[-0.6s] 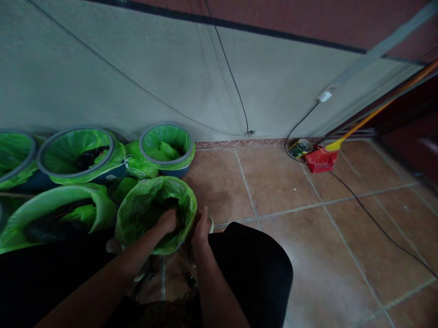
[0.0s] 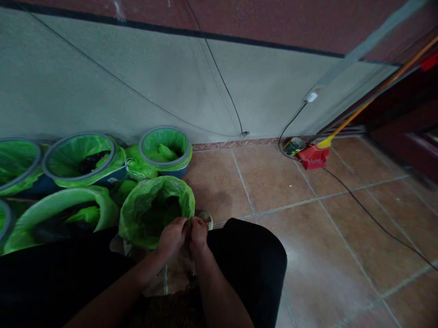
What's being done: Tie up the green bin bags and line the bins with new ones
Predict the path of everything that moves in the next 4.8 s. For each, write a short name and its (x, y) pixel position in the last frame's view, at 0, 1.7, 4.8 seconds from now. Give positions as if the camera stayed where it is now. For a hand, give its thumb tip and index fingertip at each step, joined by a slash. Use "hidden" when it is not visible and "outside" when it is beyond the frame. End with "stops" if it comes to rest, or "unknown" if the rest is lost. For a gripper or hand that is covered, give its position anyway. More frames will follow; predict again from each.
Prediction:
small bin with green liner folded over its rim: (157, 213) (158, 218) (151, 228)
left hand: (185, 226)/(188, 224) (182, 210)/(184, 214) (135, 199)/(141, 199)

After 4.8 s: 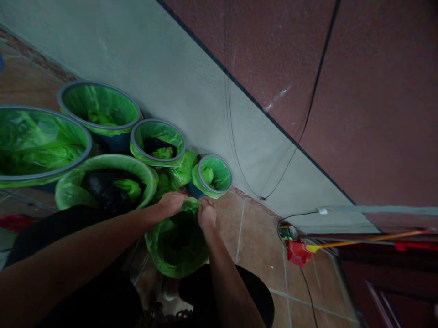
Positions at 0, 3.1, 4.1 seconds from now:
left hand: (184, 205)/(184, 206) (191, 196)/(192, 193) (181, 208)/(181, 200)
right hand: (201, 205)/(198, 200) (212, 226)/(215, 219) (201, 209)/(202, 198)

